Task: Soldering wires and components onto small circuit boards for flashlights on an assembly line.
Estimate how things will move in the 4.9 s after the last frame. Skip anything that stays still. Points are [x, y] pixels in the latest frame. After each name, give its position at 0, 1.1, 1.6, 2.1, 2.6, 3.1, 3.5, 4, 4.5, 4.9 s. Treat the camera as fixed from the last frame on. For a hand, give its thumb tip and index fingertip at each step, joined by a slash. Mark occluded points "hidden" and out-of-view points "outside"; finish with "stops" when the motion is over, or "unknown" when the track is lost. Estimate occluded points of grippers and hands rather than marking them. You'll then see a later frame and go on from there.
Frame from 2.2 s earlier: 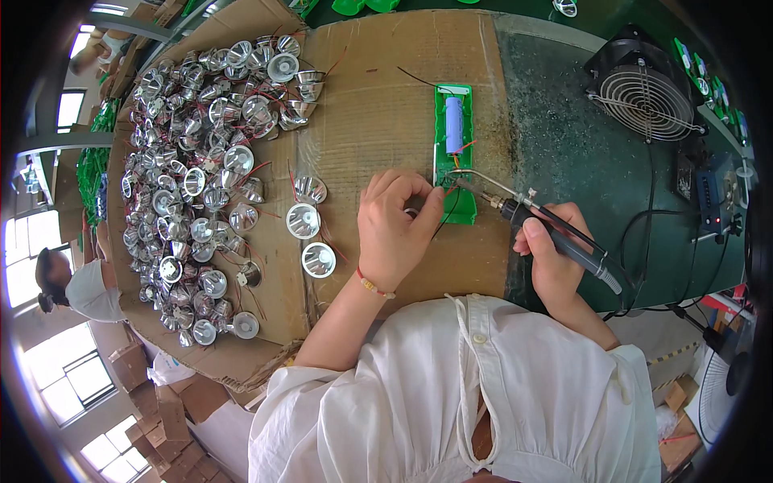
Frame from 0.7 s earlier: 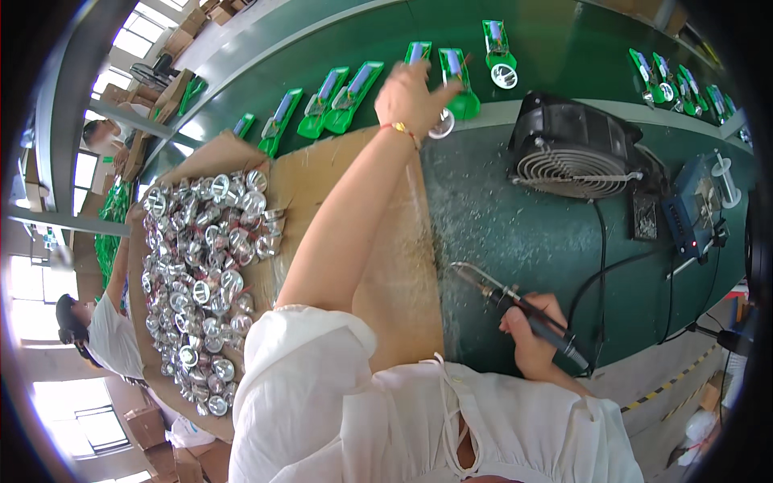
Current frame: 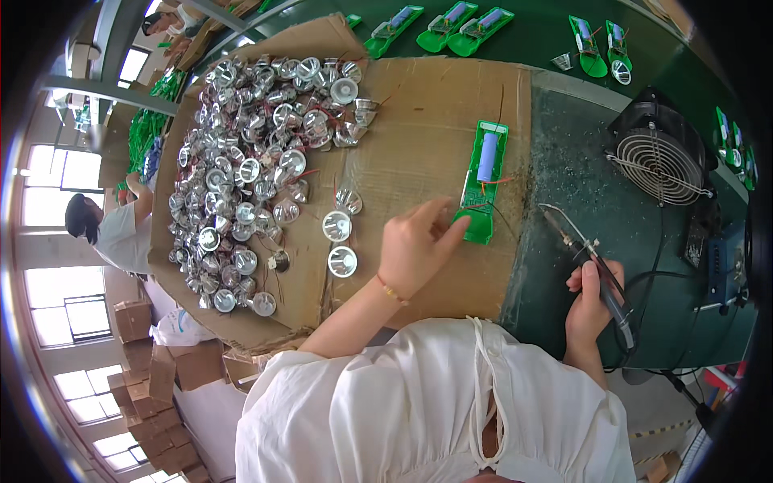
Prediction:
soldering iron with solder feeder: [598, 275] [549, 274] [549, 272] [565, 283] [566, 286] [564, 283] [562, 288] [572, 297] [591, 287] [586, 283]
green flashlight housing with battery: [483, 181] [483, 181] [483, 181] [483, 181] [483, 181] [483, 181] [483, 181] [483, 181] [526, 137] [587, 63]
silver reflector with wires: [349, 200] hidden hidden [445, 247] [442, 248] hidden hidden hidden [492, 196] [554, 59]
left hand: [456, 219]/[444, 215] [463, 213]/[453, 216] [464, 211]/[452, 219] [465, 210]/[452, 217] [455, 213]/[450, 210] [472, 229]/[464, 230] [475, 230]/[464, 232] [476, 227]/[465, 230] [504, 167]/[494, 169] [497, 40]/[482, 18]
right hand: [590, 262]/[592, 262] [530, 259]/[541, 257] [530, 259]/[540, 258] [550, 265]/[558, 264] [550, 270]/[558, 269] [547, 267]/[556, 268] [541, 274]/[552, 274] [560, 281]/[569, 278] [575, 270]/[584, 272] [566, 271]/[575, 273]

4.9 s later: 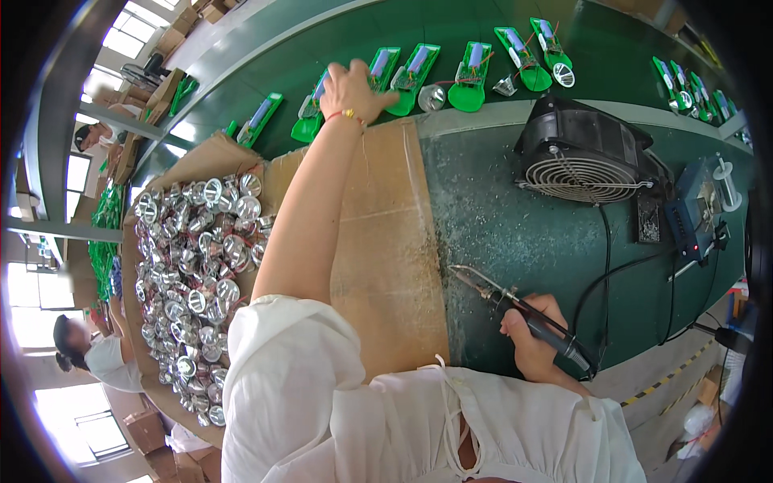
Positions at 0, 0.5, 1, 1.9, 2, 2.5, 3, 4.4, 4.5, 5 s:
soldering iron with solder feeder: [533, 318] [534, 315] [548, 314] [486, 365] [485, 360] [483, 355] [487, 354] [502, 347] [504, 346] [548, 328]
green flashlight housing with battery: [412, 78] [412, 78] [412, 78] [412, 78] [412, 78] [412, 78] [412, 78] [412, 78] [412, 78] [422, 199]
green flashlight housing with battery: [378, 75] [363, 90] [340, 264] stops
silver reflector with wires: [297, 367] [297, 367] [297, 367] [379, 370] [379, 367] hidden hidden [389, 364] [389, 364] [427, 270]
left hand: [381, 93]/[360, 74] [372, 110]/[364, 96] [372, 344]/[356, 334] [381, 339]/[379, 340] [380, 332]/[378, 336] [390, 326]/[386, 334] [389, 323]/[382, 328] [385, 322]/[383, 331] [385, 322]/[383, 329] [407, 228]/[403, 234]
right hand: [507, 314]/[519, 311] [510, 307]/[520, 304] [534, 303]/[537, 299] [462, 358]/[476, 348] [460, 353]/[474, 346] [460, 351]/[473, 345] [467, 350]/[478, 342] [482, 339]/[491, 332] [485, 339]/[493, 332] [530, 317]/[538, 312]

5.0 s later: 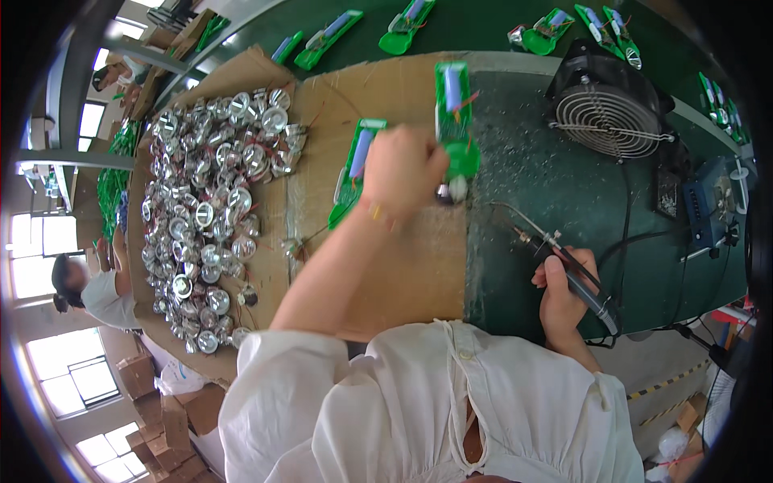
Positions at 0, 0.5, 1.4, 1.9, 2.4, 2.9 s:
soldering iron with solder feeder: [568, 273] [565, 267] [536, 297] [498, 298] stops
green flashlight housing with battery: [455, 118] [483, 24] [483, 24] hidden hidden hidden
silver reflector with wires: [453, 190] [483, 58] stops
silver reflector with wires: [294, 249] [317, 267] [364, 300] hidden hidden hidden
left hand: [436, 150]/[430, 157] [373, 188]/[362, 131] [363, 265]/[361, 265] [393, 259]/[388, 260] stops
right hand: [551, 258]/[558, 255] [544, 255]/[550, 254] [519, 285]/[527, 279] [475, 294]/[488, 287] [476, 284]/[487, 280] [477, 285]/[489, 281]

